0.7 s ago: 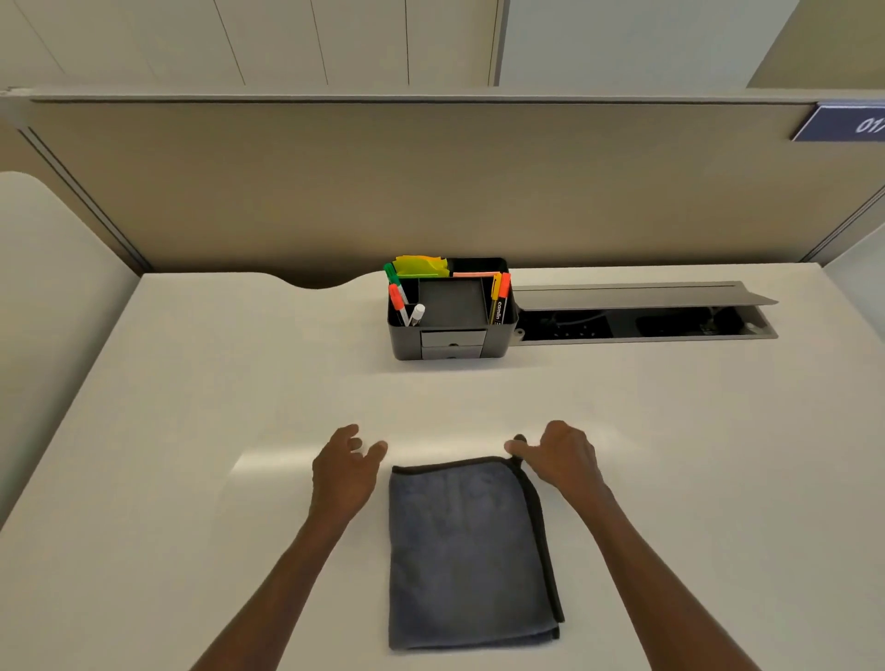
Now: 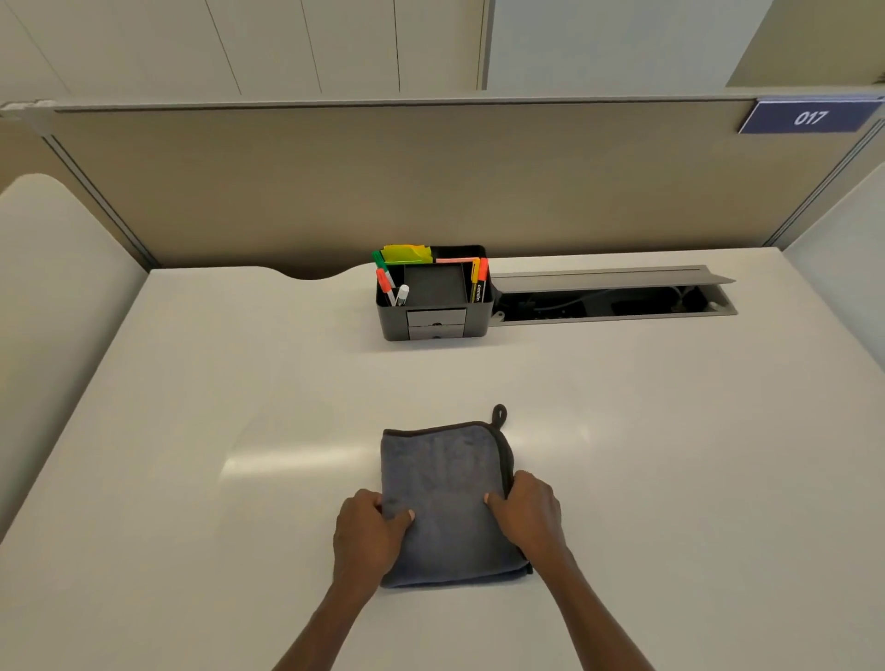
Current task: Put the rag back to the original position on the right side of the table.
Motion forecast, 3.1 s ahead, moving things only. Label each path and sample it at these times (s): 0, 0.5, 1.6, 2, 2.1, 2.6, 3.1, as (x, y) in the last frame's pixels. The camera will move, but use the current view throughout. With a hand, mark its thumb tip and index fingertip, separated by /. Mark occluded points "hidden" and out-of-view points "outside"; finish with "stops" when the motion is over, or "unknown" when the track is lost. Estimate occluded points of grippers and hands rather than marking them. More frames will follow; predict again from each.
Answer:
folded dark gray rag: (448, 505) (452, 503) (786, 353) (780, 363) stops
left hand: (409, 507)/(388, 512) (408, 496)/(395, 471) (744, 350)/(727, 328) (752, 365)/(718, 340) (755, 366)/(718, 337) (773, 361)/(756, 317) (753, 362)/(722, 322)
right hand: (492, 488)/(509, 497) (504, 485)/(503, 486) (824, 345)/(826, 341) (821, 355)/(821, 343) (821, 357)/(821, 343) (773, 343)/(780, 313) (761, 356)/(766, 327)

